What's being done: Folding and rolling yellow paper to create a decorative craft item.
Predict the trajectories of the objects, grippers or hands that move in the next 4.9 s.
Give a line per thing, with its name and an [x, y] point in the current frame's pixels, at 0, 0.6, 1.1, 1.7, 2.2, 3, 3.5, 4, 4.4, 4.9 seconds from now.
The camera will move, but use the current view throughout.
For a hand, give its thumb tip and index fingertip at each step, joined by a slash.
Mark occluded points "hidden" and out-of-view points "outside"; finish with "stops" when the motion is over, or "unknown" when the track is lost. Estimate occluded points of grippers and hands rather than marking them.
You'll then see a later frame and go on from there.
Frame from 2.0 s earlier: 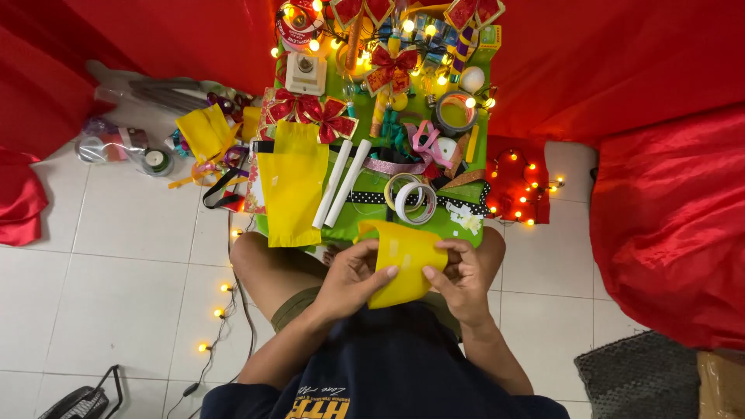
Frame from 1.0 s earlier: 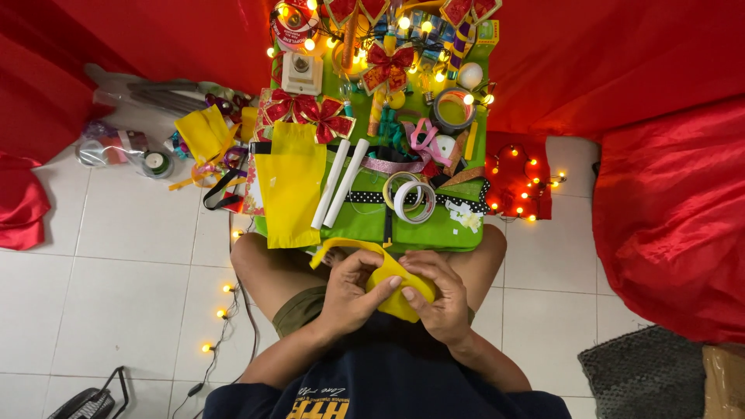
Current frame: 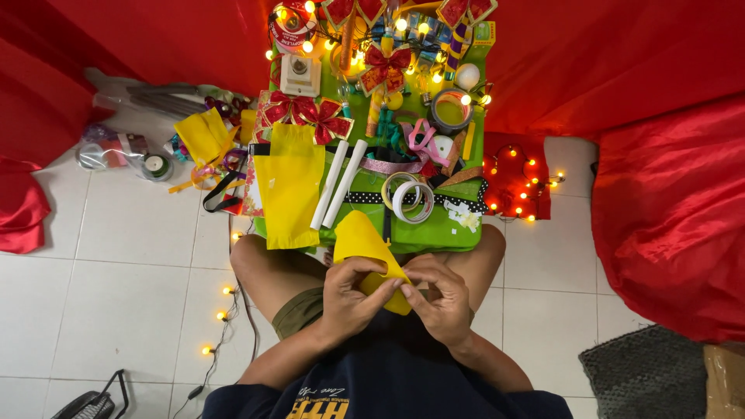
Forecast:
yellow craft sheet: [370, 254] [378, 253] [382, 247] [384, 248] [384, 243] [378, 244] [393, 259] [378, 243] [383, 253] [377, 243]
left hand: [397, 280]/[386, 270] [401, 277]/[386, 276] [401, 283]/[398, 282] [392, 281]/[389, 275] [391, 283]/[374, 277] [399, 276]/[386, 274] [392, 278]/[378, 274] [396, 276]/[385, 273] stops
right hand: [401, 286]/[400, 275] [407, 283]/[402, 276] [411, 279]/[407, 270] [409, 277]/[430, 267] [406, 276]/[426, 270] [406, 271]/[429, 265] [415, 275]/[437, 264] [407, 267]/[423, 268] [409, 275]/[446, 271] [407, 274]/[431, 262]

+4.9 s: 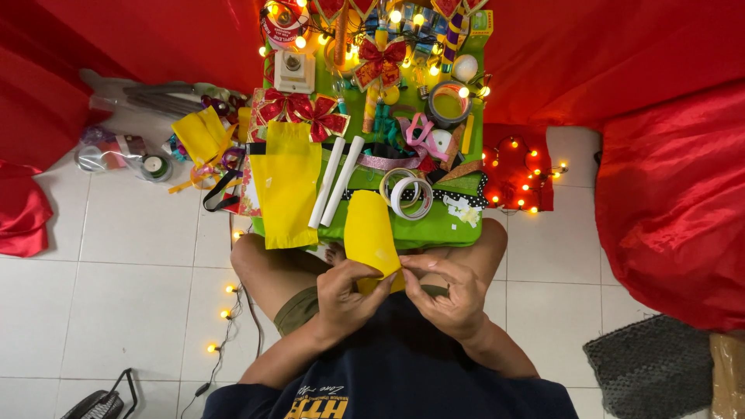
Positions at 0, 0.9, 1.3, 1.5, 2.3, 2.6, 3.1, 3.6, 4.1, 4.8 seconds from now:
yellow craft sheet: [372, 240] [390, 244] [380, 245] [382, 249] [388, 248] [389, 235] [392, 239] [388, 255] [385, 214] [400, 236]
left hand: [392, 271]/[381, 267] [390, 267]/[379, 264] [389, 271]/[376, 269] [385, 268]/[375, 266] [379, 263]/[376, 269] [385, 265]/[386, 265] [388, 267]/[390, 267] [374, 249]/[362, 259] [382, 245]/[379, 222] [401, 271]/[402, 265]
right hand: [403, 270]/[427, 258] [416, 270]/[433, 251] [403, 268]/[418, 247] [401, 268]/[416, 248] [414, 263]/[426, 244] [402, 267]/[418, 252] [407, 257]/[422, 245] [419, 249]/[440, 238] [409, 256]/[425, 243] [405, 264]/[428, 235]

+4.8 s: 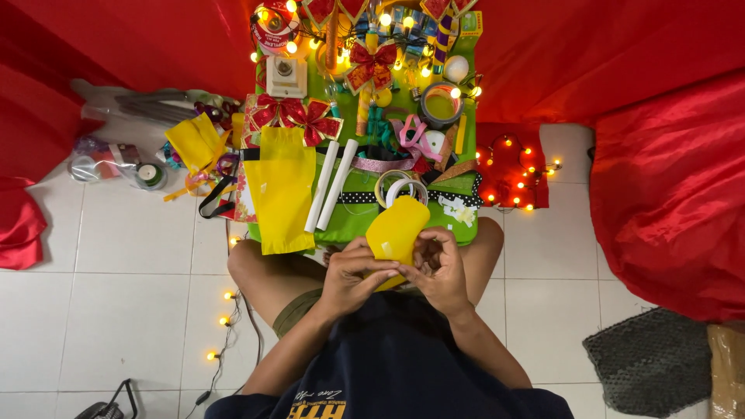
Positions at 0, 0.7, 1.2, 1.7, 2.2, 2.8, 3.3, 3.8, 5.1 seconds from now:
yellow craft sheet: [396, 236] [400, 250] [399, 253] [407, 299] [396, 267] [392, 267] [404, 251] [409, 246] [383, 287]
left hand: [397, 271]/[398, 266] [377, 252]/[387, 250] [397, 285]/[389, 280] [408, 311]/[400, 298] [386, 269]/[382, 271] [384, 267]/[379, 269] [402, 292]/[398, 293] [388, 282]/[391, 271] [388, 271]/[384, 265]
right hand: [401, 265]/[424, 235] [409, 264]/[414, 263] [396, 280]/[392, 274] [408, 300]/[406, 299] [470, 216]/[466, 210] [473, 216]/[467, 209] [453, 249]/[406, 252] [440, 230]/[431, 220] [398, 275]/[399, 264]

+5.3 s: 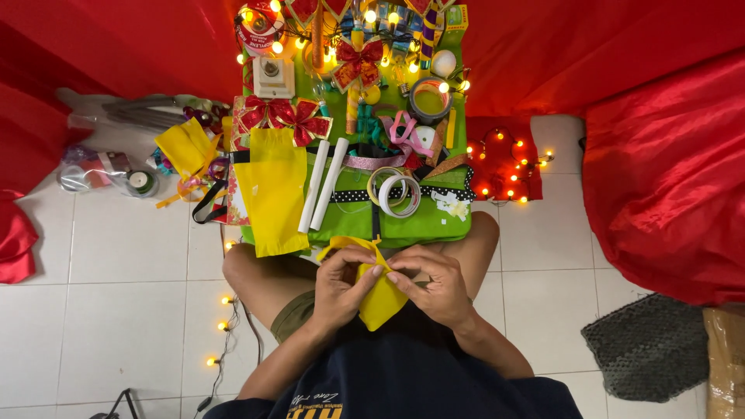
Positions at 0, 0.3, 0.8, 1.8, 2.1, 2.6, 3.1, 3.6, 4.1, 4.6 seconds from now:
right hand: [389, 273]/[390, 267] [387, 274]/[386, 269] [392, 271]/[396, 259] [393, 277]/[398, 266] [392, 277]/[398, 268] [392, 280]/[395, 268] [394, 277]/[398, 262] [393, 277]/[398, 263] [395, 276]/[402, 259] [398, 276]/[405, 260]

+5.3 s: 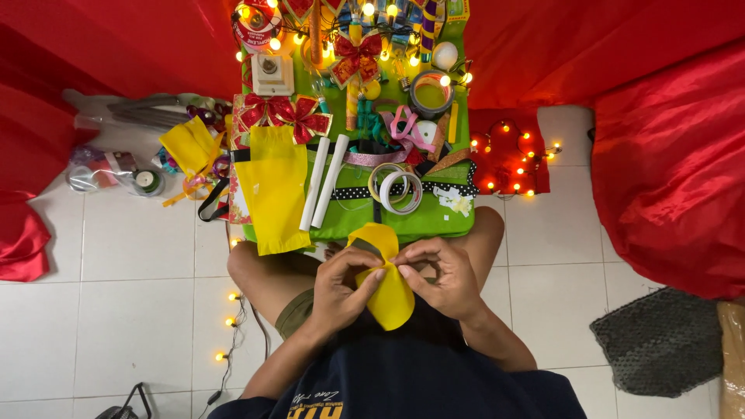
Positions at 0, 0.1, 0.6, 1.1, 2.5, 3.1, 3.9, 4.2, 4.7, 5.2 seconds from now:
yellow craft sheet: [384, 278] [388, 270] [386, 265] [414, 259] [367, 233] [343, 250] [355, 244] [355, 244] [354, 243] [360, 240]
left hand: [382, 269]/[378, 264] [380, 267]/[382, 264] [368, 260]/[371, 255] [381, 268]/[382, 260] stops
right hand: [401, 267]/[407, 256] [402, 261]/[406, 253] [415, 248]/[427, 229] [419, 269]/[414, 249] [396, 254]/[390, 249] [385, 264]/[382, 256] [396, 274]/[389, 269] stops

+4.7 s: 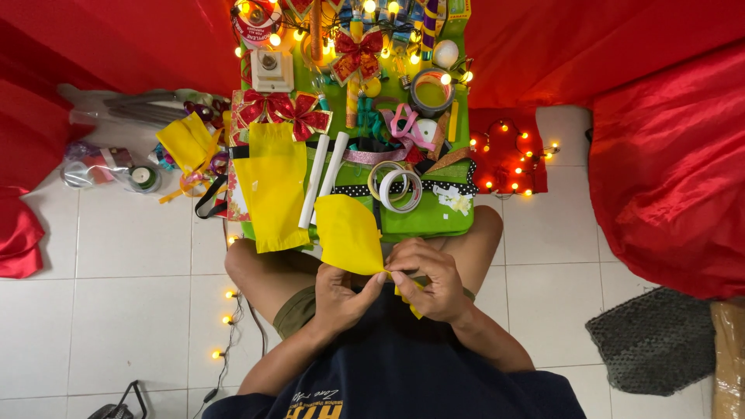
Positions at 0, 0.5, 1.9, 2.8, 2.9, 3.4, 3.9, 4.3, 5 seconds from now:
yellow craft sheet: [354, 242] [360, 239] [374, 234] [352, 240] [351, 240] [348, 245] [346, 243] stops
right hand: [394, 272]/[387, 272] [392, 271]/[385, 269] [389, 269]/[380, 265] [395, 268]/[387, 262] [396, 268]/[389, 262] [389, 274]/[391, 254] [398, 268]/[401, 259] [395, 264]/[394, 251] [389, 268]/[391, 253]

